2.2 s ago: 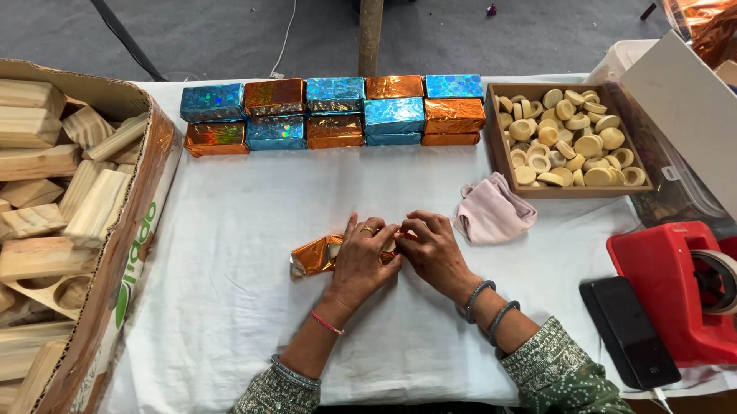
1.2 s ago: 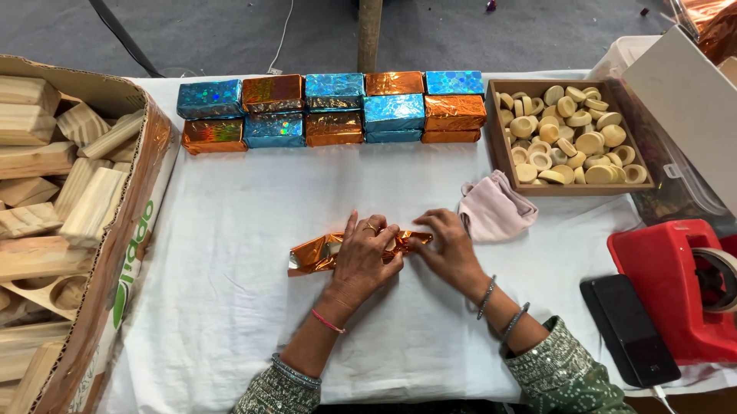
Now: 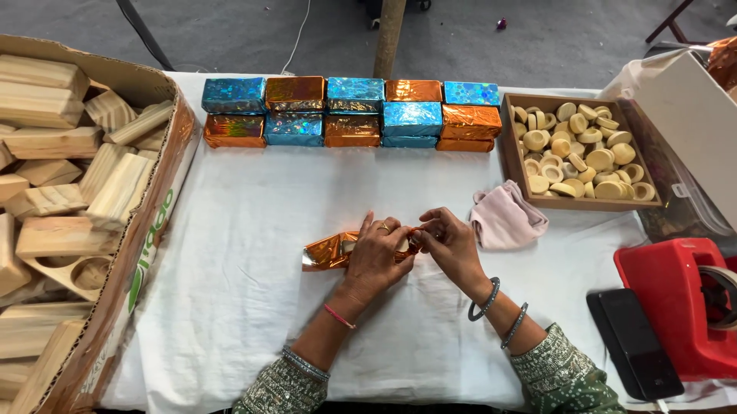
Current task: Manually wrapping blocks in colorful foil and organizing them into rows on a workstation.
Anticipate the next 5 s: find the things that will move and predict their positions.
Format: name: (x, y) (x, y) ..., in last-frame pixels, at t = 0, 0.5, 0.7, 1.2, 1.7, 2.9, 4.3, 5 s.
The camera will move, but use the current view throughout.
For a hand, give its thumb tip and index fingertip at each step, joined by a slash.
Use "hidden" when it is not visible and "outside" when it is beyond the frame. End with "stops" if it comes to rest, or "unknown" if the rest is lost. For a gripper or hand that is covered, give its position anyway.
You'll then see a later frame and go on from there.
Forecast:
left hand: (413, 259)/(409, 230) (416, 261)/(406, 235) (415, 261)/(405, 237) (414, 260)/(404, 216) (400, 242)/(397, 226) (393, 240)/(388, 234) (404, 280)/(391, 251) (405, 284)/(391, 251)
right hand: (416, 230)/(422, 220) (414, 232)/(419, 220) (409, 232)/(413, 220) (407, 233)/(409, 221) (411, 231)/(407, 222) (405, 235)/(411, 228) (403, 252)/(396, 238) (404, 253)/(397, 237)

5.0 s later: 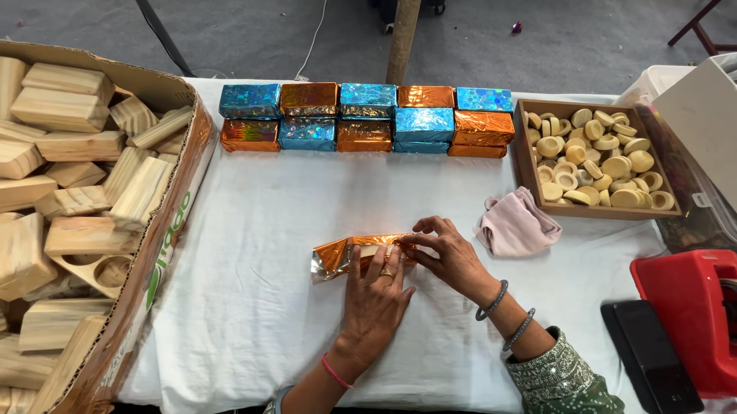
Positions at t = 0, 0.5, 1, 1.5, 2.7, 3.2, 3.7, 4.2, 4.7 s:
wooden block in orange foil: (373, 253) (381, 254) (383, 266) (383, 264) (382, 264) (382, 262) (385, 258) (376, 256) (376, 254)
strip of clear tape: hidden hidden hidden hidden outside outside (589, 321) (411, 245) (400, 243)
left hand: (412, 288)/(397, 254) (417, 287)/(404, 251) (417, 297)/(410, 263) (412, 297)/(406, 265) (413, 295)/(409, 262) (410, 294)/(407, 262) (415, 290)/(408, 256) stops
right hand: (411, 257)/(404, 241) (433, 253)/(426, 236) outside outside outside outside (694, 353)/(688, 346) (415, 245)/(418, 246) (404, 235)/(412, 241)

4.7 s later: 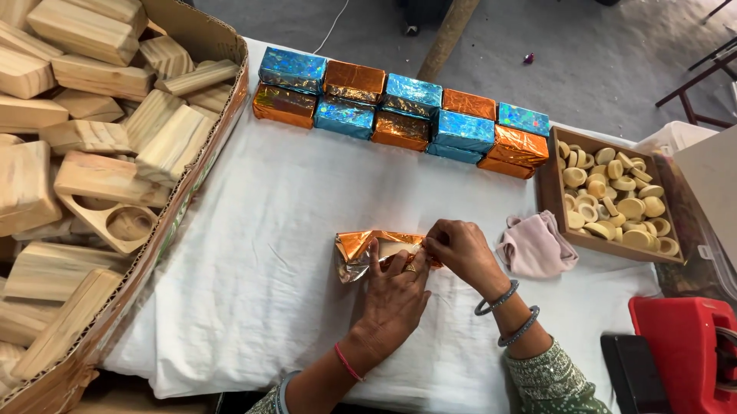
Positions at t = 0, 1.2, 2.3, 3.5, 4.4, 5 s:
wooden block in orange foil: (395, 252) (398, 253) (423, 236) (410, 231) (411, 229) (419, 231)
left hand: (426, 294)/(424, 257) (427, 293)/(427, 259) (399, 259)/(383, 222) (386, 228)/(379, 223) (385, 217)/(375, 221) (384, 215)/(380, 212)
right hand: (427, 238)/(432, 244) (423, 237)/(435, 220) (445, 258)/(446, 217) (408, 240)/(405, 210) (398, 237)/(404, 207) (396, 230)/(401, 220)

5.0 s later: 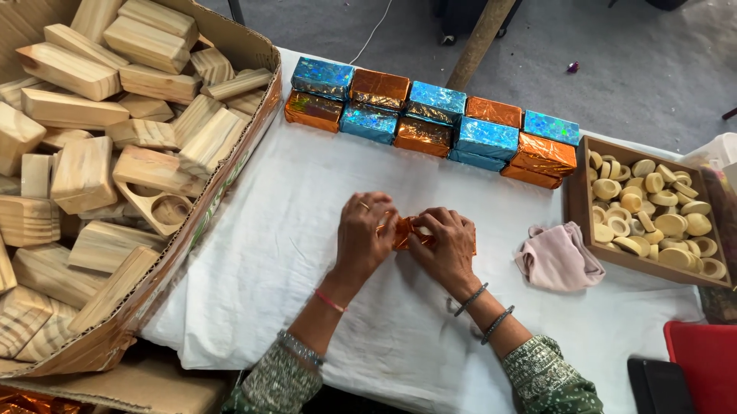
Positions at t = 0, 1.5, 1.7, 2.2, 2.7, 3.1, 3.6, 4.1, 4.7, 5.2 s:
left hand: (397, 219)/(393, 215) (403, 224)/(399, 196) (392, 220)/(387, 195) (403, 242)/(403, 223) (397, 235)/(397, 206) (398, 238)/(397, 218) (404, 242)/(400, 214) (402, 236)/(400, 229) (395, 227)/(389, 224) (392, 232)/(377, 223)

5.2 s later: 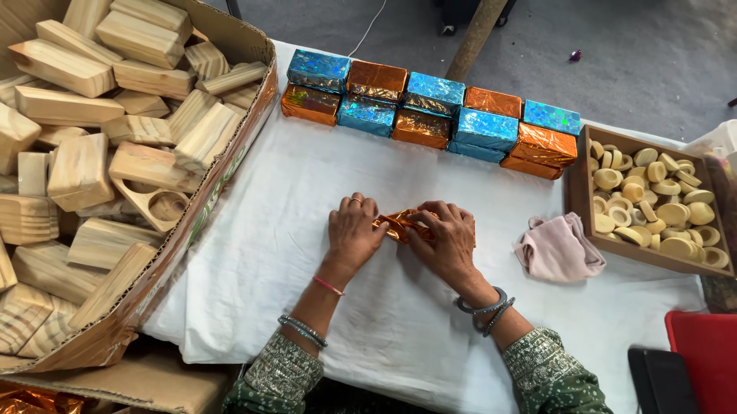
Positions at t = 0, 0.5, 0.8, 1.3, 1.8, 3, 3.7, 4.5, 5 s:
left hand: (389, 225)/(374, 216) (394, 217)/(387, 216) (401, 216)/(394, 216) (403, 215)/(401, 216) (409, 216)/(408, 216) (388, 214)/(393, 208) (403, 218)/(406, 224) (408, 217)/(409, 232) (423, 249)/(412, 217)
right hand: (408, 229)/(411, 219) (408, 231)/(410, 219) (408, 232)/(412, 213) (406, 235)/(419, 205) (406, 241)/(417, 204) (423, 231)/(418, 221) (418, 235)/(415, 217) (413, 235)/(413, 227) (436, 223)/(426, 212)

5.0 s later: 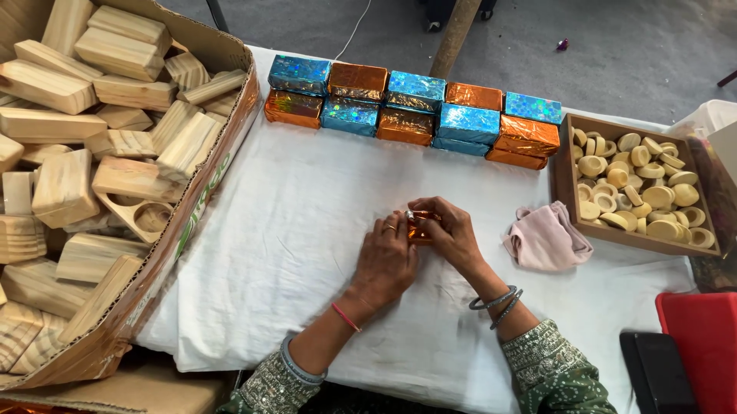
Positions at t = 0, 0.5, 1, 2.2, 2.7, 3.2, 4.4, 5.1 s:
left hand: (413, 244)/(401, 213) (411, 253)/(399, 213) (414, 251)/(401, 212) (400, 233)/(387, 211) (415, 239)/(390, 209) (402, 218)/(407, 206) (405, 228)/(411, 216) (411, 233)/(414, 219)
right hand: (425, 218)/(414, 207) (412, 225)/(408, 215) (412, 216)/(414, 216) (415, 226)/(413, 216) (414, 228)/(411, 215) (416, 226)/(415, 212) (417, 240)/(414, 225) (422, 232)/(427, 219)

